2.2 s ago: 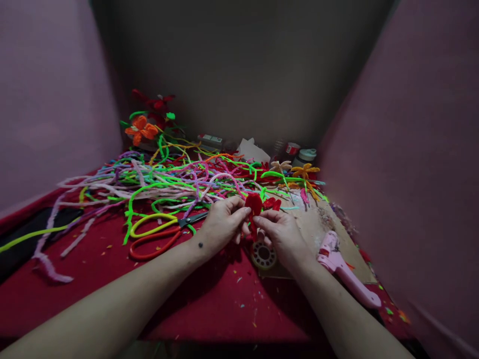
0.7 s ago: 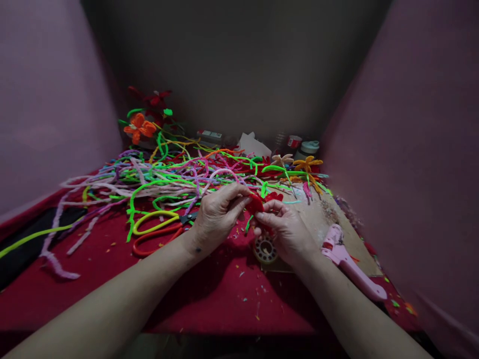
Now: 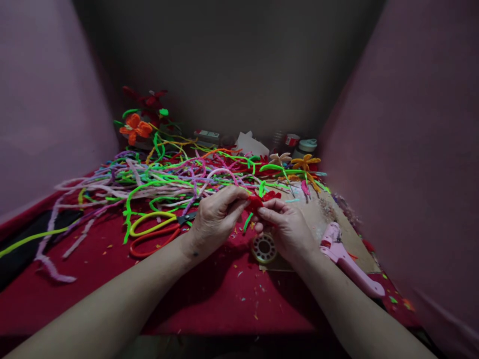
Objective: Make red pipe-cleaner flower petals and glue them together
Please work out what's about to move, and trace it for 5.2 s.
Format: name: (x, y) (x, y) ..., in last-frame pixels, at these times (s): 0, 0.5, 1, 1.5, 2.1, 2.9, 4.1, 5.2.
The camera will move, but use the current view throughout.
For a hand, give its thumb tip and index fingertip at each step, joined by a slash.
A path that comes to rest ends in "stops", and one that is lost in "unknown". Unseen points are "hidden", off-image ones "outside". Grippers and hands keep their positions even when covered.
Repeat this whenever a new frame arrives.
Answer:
left hand: (248, 202)/(251, 202) (247, 204)/(251, 204) (245, 204)/(249, 203) (245, 205)/(248, 204) (247, 199)/(250, 190) (244, 206)/(247, 208) (245, 206)/(247, 208) (250, 205)/(245, 200)
right hand: (258, 209)/(264, 210) (259, 210)/(265, 212) (257, 215)/(252, 214) (256, 215)/(248, 222) (258, 212)/(255, 223) (258, 216)/(252, 223) (261, 213)/(256, 224) (265, 210)/(255, 215)

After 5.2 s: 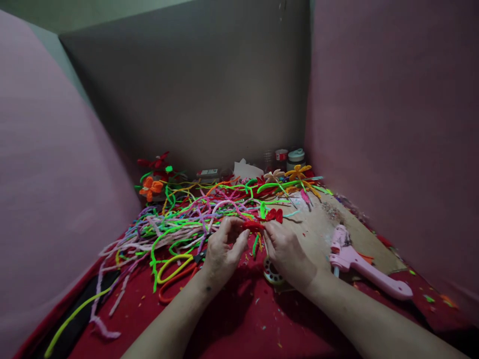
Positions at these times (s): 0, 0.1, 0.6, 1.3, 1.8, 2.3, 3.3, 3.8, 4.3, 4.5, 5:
red pipe-cleaner petal: (253, 226) (253, 226) (253, 228) (255, 229) (251, 227) (251, 226) (304, 183) (309, 183) (282, 204) (281, 210) (271, 223)
red pipe-cleaner petal: (271, 214) (271, 214) (271, 214) (271, 214) (271, 214) (271, 214) (274, 214) (270, 208) (242, 200) (238, 202) (257, 211)
left hand: (248, 231)/(245, 228) (248, 231)/(245, 227) (244, 233)/(247, 229) (243, 234)/(247, 230) (236, 241)/(238, 226) (234, 229)/(238, 224) (278, 223)/(267, 217) (269, 214)/(267, 216) (243, 211)/(244, 213) (238, 214)/(241, 218) (257, 232)/(260, 232)
right hand: (266, 232)/(258, 238) (265, 232)/(258, 238) (262, 233)/(252, 237) (258, 230)/(261, 238) (268, 229)/(255, 220) (272, 232)/(261, 225) (300, 195)/(303, 194) (300, 196)/(304, 194) (284, 220)/(284, 209) (286, 222)/(283, 209) (261, 224)/(260, 214)

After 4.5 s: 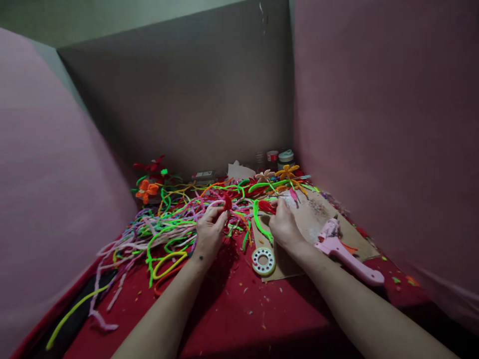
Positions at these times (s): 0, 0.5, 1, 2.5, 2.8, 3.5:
red pipe-cleaner petal: (265, 206) (247, 216) stops
red pipe-cleaner petal: (228, 201) (241, 209) (246, 217) (243, 218) stops
red pipe-cleaner petal: hidden hidden hidden (263, 228) (268, 233) (281, 246)
pink hot glue gun: (342, 252) (342, 252) (342, 252) (342, 252) (342, 252) (334, 244)
left hand: (228, 212)/(230, 215) (243, 228)/(247, 228) (249, 226)/(252, 235) (250, 227)/(251, 234) (250, 226)/(251, 227) (251, 227)/(251, 232)
right hand: (273, 218)/(271, 207) (246, 219)/(246, 211) (249, 219)/(250, 219) (256, 208)/(252, 222) unknown

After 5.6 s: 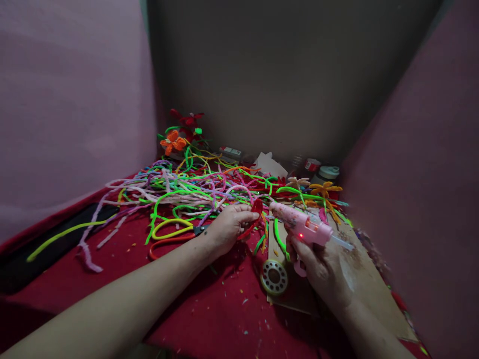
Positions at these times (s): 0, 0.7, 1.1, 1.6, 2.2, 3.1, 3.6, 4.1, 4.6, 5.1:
left hand: (261, 218)/(262, 216) (262, 218)/(263, 217) (261, 216)/(260, 217) (260, 214)/(261, 215) (258, 212)/(255, 217) (260, 209)/(256, 215) (261, 210)/(255, 215) (261, 210)/(256, 217) (261, 209)/(253, 216) (261, 211)/(252, 218)
right hand: (293, 239)/(294, 253) (293, 239)/(297, 256) (294, 240)/(297, 254) (292, 242)/(296, 258) stops

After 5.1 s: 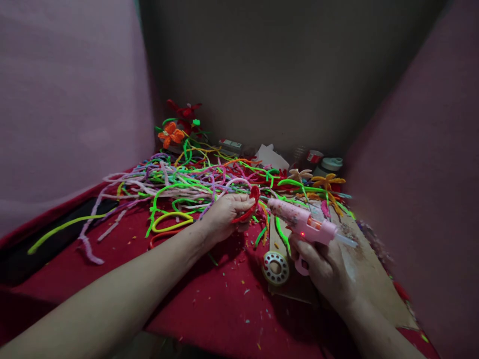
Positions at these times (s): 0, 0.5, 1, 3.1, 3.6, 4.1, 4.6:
red pipe-cleaner petal: (255, 193) (257, 195) (254, 193) (262, 200) (265, 203) (267, 205) (273, 212)
red pipe-cleaner petal: hidden hidden hidden (308, 261) (308, 261) (309, 259) (294, 222)
pink hot glue gun: (308, 224) (310, 224) (308, 227) (377, 259) (372, 281) (384, 297) (384, 297)
left hand: (261, 203)/(252, 210) (262, 206)/(250, 212) (258, 208)/(249, 208) (265, 210)/(256, 216) (268, 214)/(261, 218) (270, 216)/(264, 221) (277, 223)/(270, 230)
right hand: (294, 237)/(297, 252) (295, 237)/(299, 255) (294, 239)/(296, 254) (358, 263)/(360, 243) (379, 295)/(376, 281) (303, 252)/(306, 247) (300, 225)/(301, 222)

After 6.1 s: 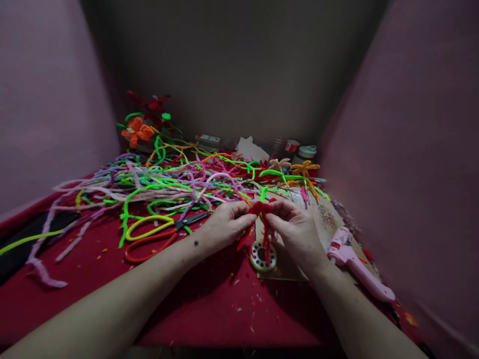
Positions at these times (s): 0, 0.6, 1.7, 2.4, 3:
red pipe-cleaner petal: (266, 208) (265, 209) (263, 210) (260, 207) (256, 213)
left hand: (259, 218)/(254, 225) (259, 218)/(254, 226) (261, 221)/(257, 228) (261, 215)/(261, 217) (251, 205)/(253, 200)
right hand: (263, 214)/(266, 213) (263, 214)/(266, 212) (260, 215)/(263, 213) (258, 215)/(265, 216) (254, 220)/(263, 219)

